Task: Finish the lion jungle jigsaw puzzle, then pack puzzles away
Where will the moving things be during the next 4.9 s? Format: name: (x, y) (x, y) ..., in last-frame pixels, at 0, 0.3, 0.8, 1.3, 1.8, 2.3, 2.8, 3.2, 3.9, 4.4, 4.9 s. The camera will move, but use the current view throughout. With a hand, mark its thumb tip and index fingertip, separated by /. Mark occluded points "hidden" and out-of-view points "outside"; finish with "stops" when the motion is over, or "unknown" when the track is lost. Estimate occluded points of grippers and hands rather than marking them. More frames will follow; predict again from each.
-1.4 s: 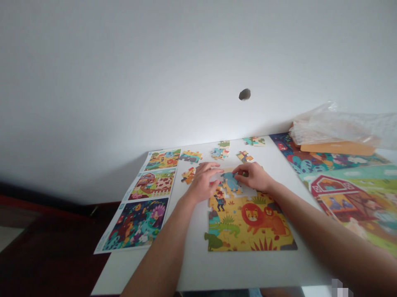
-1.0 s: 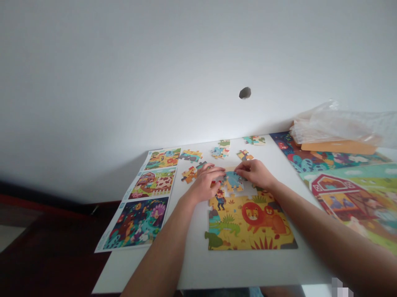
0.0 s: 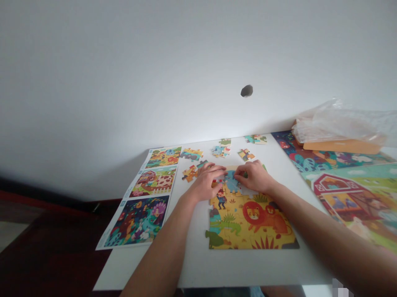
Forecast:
partly assembled lion jungle puzzle: (249, 210) (249, 210) (249, 210) (249, 210) (249, 210) (245, 211) (239, 213) stops
blue elephant body puzzle piece: (232, 181) (232, 182) (232, 182) (232, 180) (221, 186) stops
blue elephant head puzzle piece: (220, 151) (220, 151) (220, 151) (220, 151) (220, 151) (220, 151) (220, 151) (220, 151) (220, 150) (235, 184) (236, 186)
left hand: (221, 184)/(228, 175) (221, 184)/(228, 175) (223, 186)/(229, 176) (225, 187)/(229, 177) (228, 192)/(230, 179) (225, 193)/(228, 179) (223, 185)/(222, 180) (220, 171)/(220, 161) (221, 158)/(218, 144) (224, 176)/(228, 164) (221, 177)/(227, 176)
right hand: (237, 176)/(237, 178) (235, 178)/(236, 178) (234, 178)/(234, 175) (233, 187)/(229, 172) (252, 164)/(249, 162) (253, 167)/(253, 166) (247, 169)/(247, 168) (246, 168)/(243, 167) (246, 164)/(243, 164) (238, 177)/(243, 180) (238, 176)/(235, 178)

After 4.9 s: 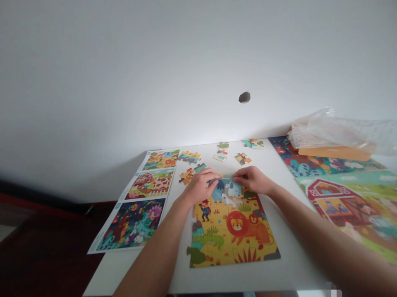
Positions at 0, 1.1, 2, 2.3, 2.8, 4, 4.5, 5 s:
blue elephant head puzzle piece: (232, 190) (231, 194) (231, 194) (231, 194) (231, 195) (232, 195) (242, 195) (242, 195)
left hand: (217, 181)/(224, 180) (203, 175)/(214, 174) (209, 176)/(216, 175) (220, 190)/(224, 178) (223, 197)/(227, 182) (223, 197)/(222, 195) (223, 195)/(223, 197) (220, 192)/(223, 193)
right hand: (234, 180)/(232, 182) (230, 187)/(228, 185) (230, 192)/(228, 189) (231, 190)/(231, 188) (232, 188)/(233, 187) (231, 189)/(234, 189) (236, 180)/(236, 182) (238, 182)/(238, 185)

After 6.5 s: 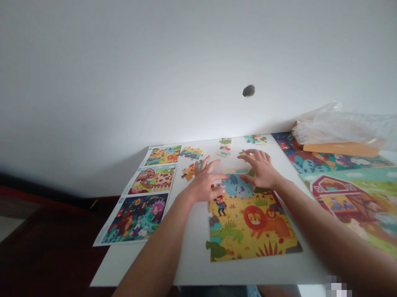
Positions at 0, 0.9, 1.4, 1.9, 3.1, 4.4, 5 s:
partly assembled lion jungle puzzle: (249, 214) (250, 214) (250, 214) (250, 214) (250, 214) (259, 215) (259, 215)
yellow and brown jeep puzzle piece: (245, 153) (245, 153) (245, 153) (245, 153) (253, 155) (227, 161) (215, 165)
left hand: (223, 193)/(230, 178) (203, 169)/(205, 163) (209, 171)/(208, 162) (210, 172)/(210, 163) (222, 185)/(226, 181) (232, 188)/(227, 165) (212, 174)/(216, 171)
right hand: (241, 177)/(239, 158) (237, 183)/(234, 169) (237, 183)/(233, 169) (238, 185)/(232, 171) (257, 160)/(253, 158) (237, 178)/(229, 160) (236, 178)/(231, 165)

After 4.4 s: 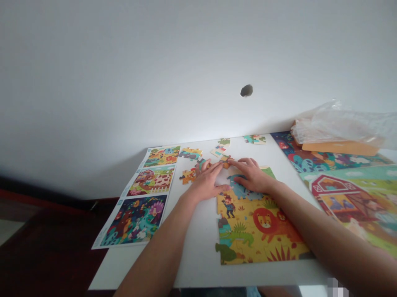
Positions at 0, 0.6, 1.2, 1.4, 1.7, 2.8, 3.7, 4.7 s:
yellow and brown jeep puzzle piece: (226, 162) (214, 166) (211, 175) (211, 179) (209, 186) (206, 189) (216, 176) (216, 176)
left hand: (231, 188)/(226, 165) (211, 174)/(215, 171) (210, 182)/(216, 172) (208, 183)/(215, 176) (210, 187)/(214, 178) (210, 188)/(209, 185) (195, 170)/(200, 167) (180, 169)/(184, 168)

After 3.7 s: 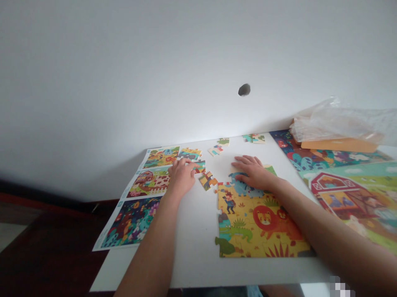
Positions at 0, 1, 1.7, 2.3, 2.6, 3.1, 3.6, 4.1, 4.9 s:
yellow and brown jeep puzzle piece: (208, 181) (208, 181) (208, 181) (208, 181) (208, 181) (208, 181) (208, 181) (208, 181) (206, 171)
orange tiger puzzle piece: hidden (186, 175) (188, 173) (189, 172) (191, 173) (187, 174) (189, 176) (204, 195) (205, 195)
left hand: (194, 170)/(199, 167) (179, 169)/(183, 169) (206, 179)/(205, 177) (193, 173)/(191, 172) (195, 175)/(194, 177) (183, 176)/(185, 179) (190, 177)/(187, 178) (207, 189)/(203, 191) (203, 172)/(207, 166)

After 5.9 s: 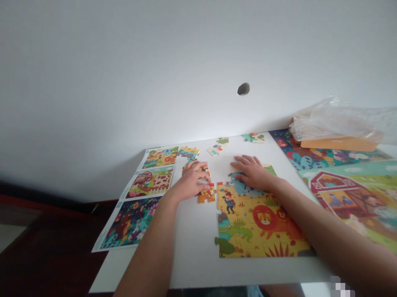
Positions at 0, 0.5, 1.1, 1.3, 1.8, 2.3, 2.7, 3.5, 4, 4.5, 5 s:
yellow and brown jeep puzzle piece: (203, 169) (203, 169) (203, 169) (203, 169) (203, 172) (203, 174) (202, 174) (196, 177) (192, 193) (192, 193) (195, 199)
left hand: (208, 188)/(209, 183) (209, 200)/(211, 184) (217, 201)/(215, 184) (212, 191)/(214, 182) (202, 179)/(207, 165) (205, 177)/(205, 164) (206, 177)/(204, 163) (194, 169)/(196, 167) (195, 186)/(193, 188) (200, 196)/(199, 188) (204, 193)/(200, 193)

